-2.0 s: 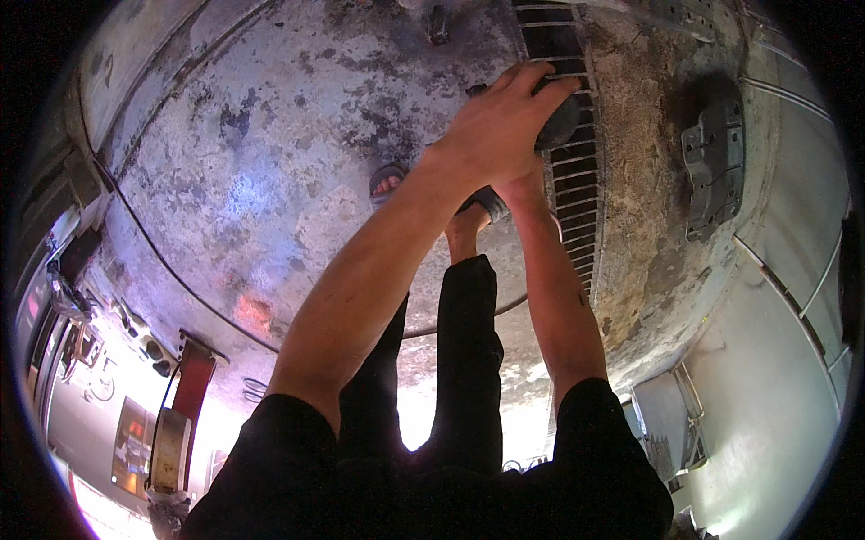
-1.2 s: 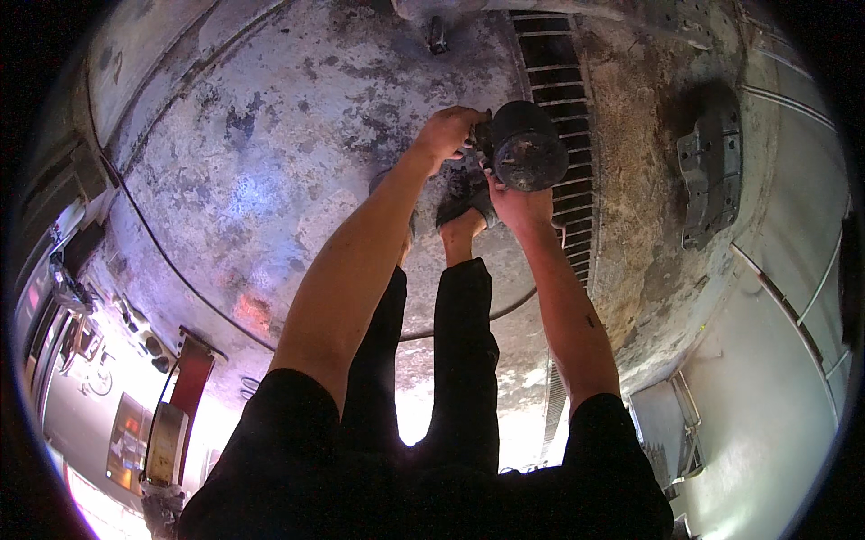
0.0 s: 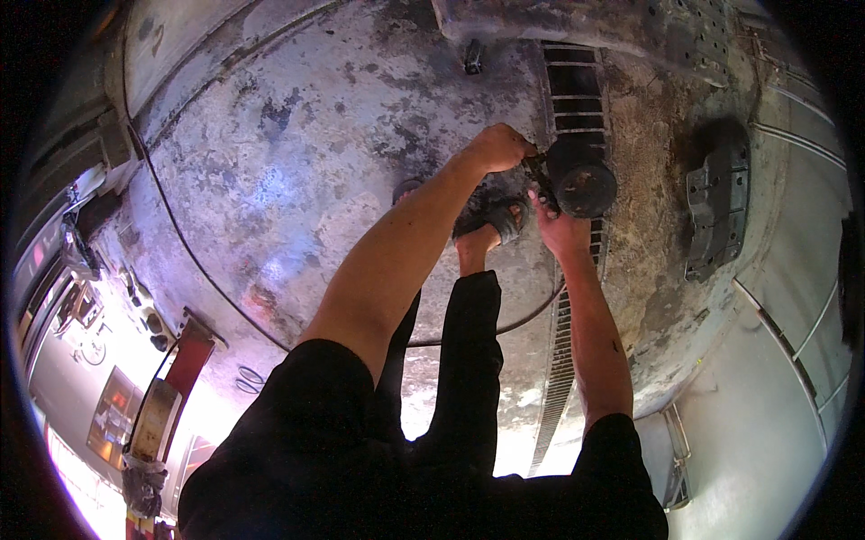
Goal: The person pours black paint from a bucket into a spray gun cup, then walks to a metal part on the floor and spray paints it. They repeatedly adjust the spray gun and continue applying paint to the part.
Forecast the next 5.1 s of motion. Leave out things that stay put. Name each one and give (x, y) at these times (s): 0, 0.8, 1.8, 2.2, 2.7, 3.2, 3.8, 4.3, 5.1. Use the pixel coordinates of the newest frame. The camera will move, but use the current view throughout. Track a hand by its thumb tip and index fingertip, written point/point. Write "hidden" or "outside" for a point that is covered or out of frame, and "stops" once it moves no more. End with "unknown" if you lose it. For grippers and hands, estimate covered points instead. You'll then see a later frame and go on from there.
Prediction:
black spray gun with paint cup: (561, 173) (541, 149) (551, 127) (539, 131) (595, 136) (537, 133) (572, 136) (638, 143) (602, 139)
round black paint cup lid: (587, 189) (566, 158) (580, 143) (568, 148) (628, 158) (571, 156) (603, 156) (663, 165) (625, 161)
left hand: (524, 154)/(532, 154) (348, 214)/(329, 203) (359, 203)/(338, 188) (360, 206)/(339, 192) (364, 208)/(344, 193) (363, 208)/(342, 192) (365, 200)/(343, 184) (408, 202)/(386, 184) (423, 199)/(400, 183)
right hand: (532, 195)/(548, 182) (508, 180)/(535, 188) (508, 148)/(531, 143) (495, 161)/(526, 148) (542, 153)/(569, 154) (487, 157)/(521, 139) (521, 156)/(554, 150) (590, 156)/(610, 160) (567, 166)/(590, 152)

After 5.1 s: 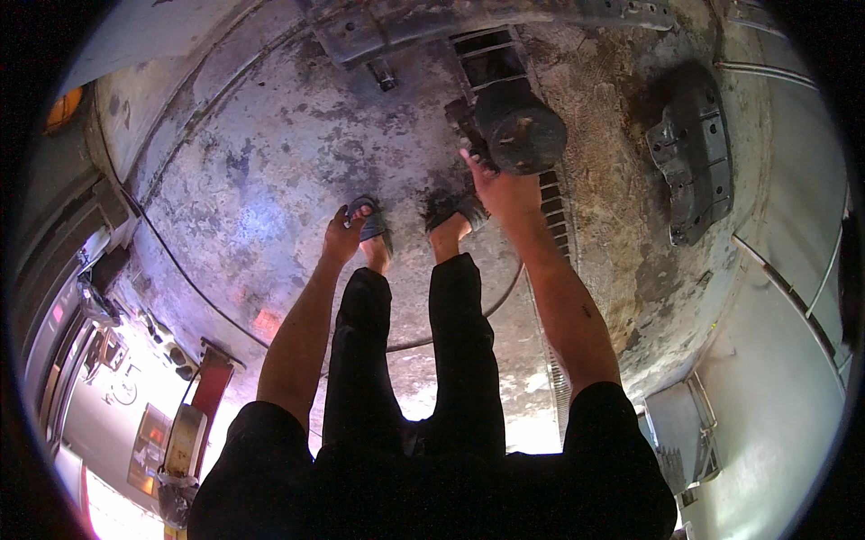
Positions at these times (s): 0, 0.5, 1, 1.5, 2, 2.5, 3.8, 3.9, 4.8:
black spray gun with paint cup: (497, 124) (574, 116) (552, 120) (498, 127) (588, 114) (608, 114) (571, 129) (571, 128) (560, 123)
round black paint cup lid: (528, 140) (599, 132) (570, 138) (518, 143) (600, 132) (606, 133) (559, 159) (558, 159) (549, 159)
left hand: (362, 217)/(345, 205) (372, 216)/(360, 206) (377, 210)/(364, 202) (378, 208)/(361, 200) (385, 209)/(369, 197) (414, 181)/(394, 163) (461, 153)/(449, 151) (470, 144)/(458, 141) (526, 113)/(528, 109)
right hand: (463, 162)/(488, 141) (529, 137)/(552, 142) (509, 149)/(531, 141) (484, 168)/(500, 168) (552, 135)/(572, 136) (574, 135)/(588, 137) (548, 169)/(558, 159) (548, 169)/(558, 158) (543, 169)/(554, 174)

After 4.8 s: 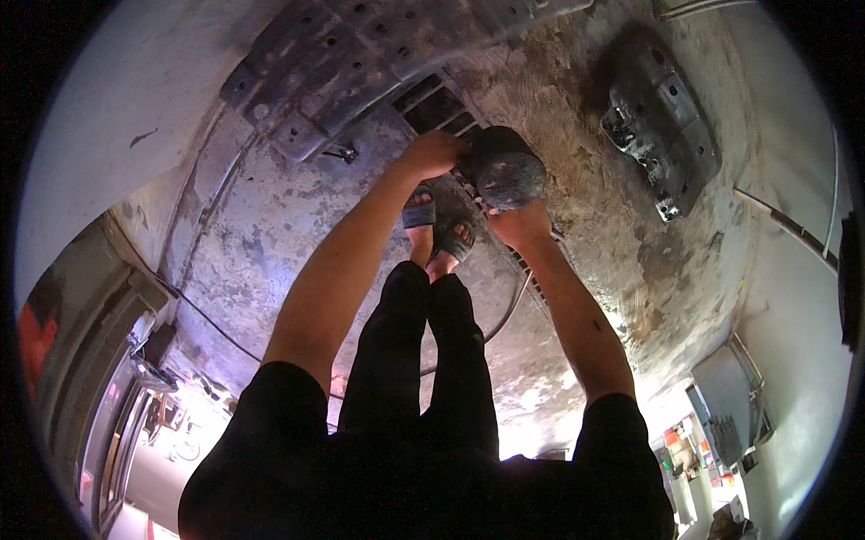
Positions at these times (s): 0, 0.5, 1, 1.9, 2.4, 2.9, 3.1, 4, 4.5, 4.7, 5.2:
black spray gun with paint cup: (489, 159) (546, 171) (582, 181) (567, 180) (595, 200) (617, 215) (624, 212) (626, 193) (631, 186) (633, 190) (642, 192)
round black paint cup lid: (511, 180) (582, 179) (622, 192) (612, 179) (606, 172) (606, 172) (604, 174) (675, 181) (701, 211) (701, 212) (702, 202)
left hand: (455, 162)/(459, 155) (507, 164)/(503, 159) (542, 165)/(527, 161) (355, 210)/(342, 194) (342, 201)/(315, 167) (572, 185)/(586, 156) (582, 184)/(603, 168) (655, 191)/(654, 153) (668, 222)/(693, 198) (669, 229)/(701, 194) (687, 215)/(704, 198)
right hand: (482, 209)/(497, 207) (520, 201)/(536, 185) (549, 206)/(569, 195) (537, 208)/(551, 205) (568, 223)/(578, 219) (604, 238)/(606, 238) (610, 235)/(614, 236) (615, 217)/(615, 217) (622, 216)/(621, 215) (621, 220)/(619, 214) (627, 209)/(624, 201)

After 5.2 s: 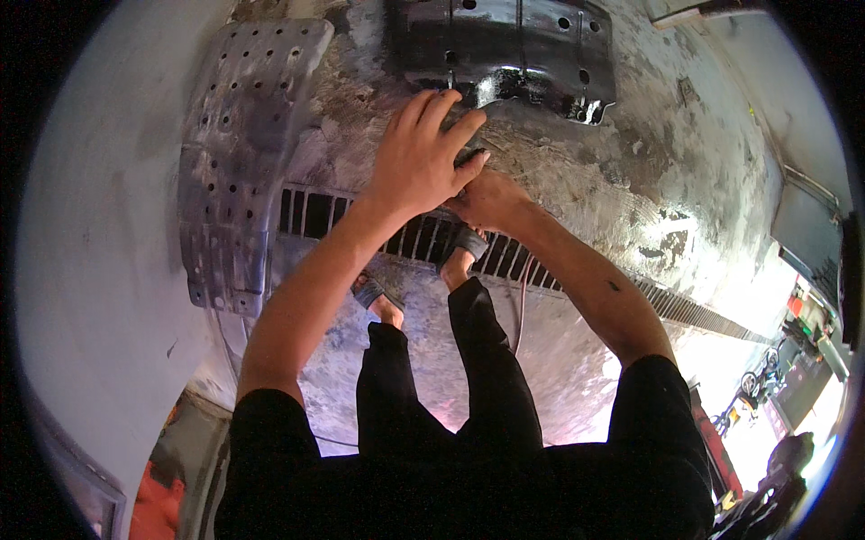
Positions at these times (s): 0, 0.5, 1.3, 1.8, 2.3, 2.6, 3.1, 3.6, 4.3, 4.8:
black spray gun with paint cup: (457, 162) (450, 147) (334, 204) (309, 257) (319, 234) (341, 182) (327, 219) (315, 251) (307, 207) (302, 234)
round black paint cup lid: (457, 135) (409, 128) (341, 204) (314, 261) (326, 234) (351, 178) (338, 217) (325, 256) (318, 202) (316, 232)
left hand: (481, 155)/(480, 114) (454, 176)/(446, 119) (330, 325)/(288, 286) (334, 368)/(324, 362) (331, 349)/(326, 345) (334, 345)/(329, 342) (332, 342)/(327, 339) (288, 315)/(256, 302) (326, 241)/(292, 206) (325, 264)/(292, 227)
right hand: (440, 203)/(454, 186) (433, 206)/(442, 189) (355, 249)/(382, 246) (319, 295)/(332, 279) (332, 278)/(340, 257) (344, 238)/(367, 216) (338, 261)/(353, 242) (335, 288)/(332, 265) (357, 249)/(351, 220) (361, 276)/(346, 251)

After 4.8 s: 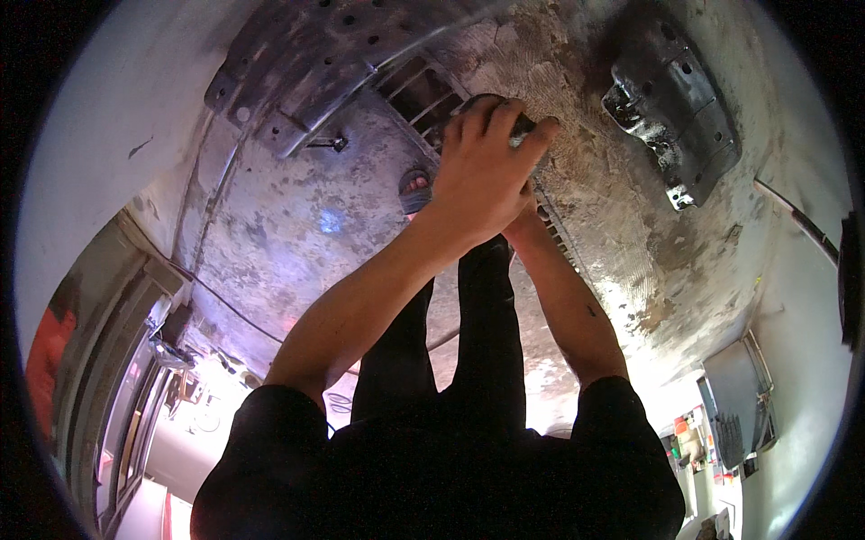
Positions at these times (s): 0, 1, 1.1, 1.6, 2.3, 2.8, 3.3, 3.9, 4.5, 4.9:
black spray gun with paint cup: (476, 115) (521, 90) (512, 88) (518, 114) (509, 137) (520, 141) (532, 148) (540, 145) (544, 139) (569, 140)
round black paint cup lid: (520, 135) (558, 106) (548, 106) (534, 120) (528, 165) (542, 173) (551, 180) (562, 178) (575, 160) (611, 156)
left hand: (525, 179)/(557, 127) (561, 142)/(598, 111) (554, 144)/(591, 111) (544, 152)/(565, 103) (516, 178)/(506, 90) (519, 180)/(526, 106) (530, 182)/(537, 112) (496, 103)/(494, 101) (506, 125)/(502, 126) (534, 131)/(520, 138)
right hand: (470, 193)/(473, 159) (487, 153)/(496, 123) (487, 152)/(496, 122) (484, 149)/(491, 118) (500, 182)/(490, 150) (518, 193)/(505, 167) (519, 199)/(512, 170) (530, 190)/(522, 167) (537, 185)/(538, 177) (565, 190)/(555, 172)

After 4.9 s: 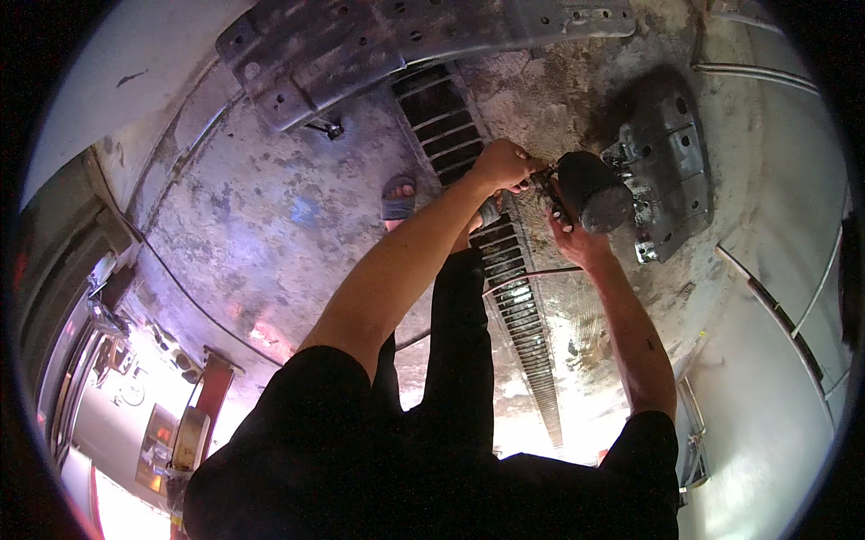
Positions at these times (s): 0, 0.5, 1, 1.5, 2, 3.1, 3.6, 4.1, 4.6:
black spray gun with paint cup: (573, 186) (581, 185) (580, 183) (583, 184) (584, 184) (546, 173) (545, 167) (572, 175) (604, 186)
round black paint cup lid: (607, 209) (617, 206) (616, 204) (617, 207) (617, 206) (576, 205) (575, 193) (608, 192) (644, 203)
left hand: (545, 170)/(528, 173) (552, 165)/(526, 177) (545, 162)/(529, 170) (550, 165)/(534, 173) (545, 165)/(538, 170) (327, 214)/(315, 206) (443, 155)/(444, 151) (515, 175)/(523, 158) (560, 170)/(542, 176)
right hand: (556, 231)/(551, 212) (551, 221)/(560, 194) (551, 211)/(559, 187) (552, 221)/(557, 197) (556, 220)/(555, 199) (514, 211)/(521, 175) (513, 206)/(521, 181) (540, 210)/(550, 184) (567, 212)/(580, 187)

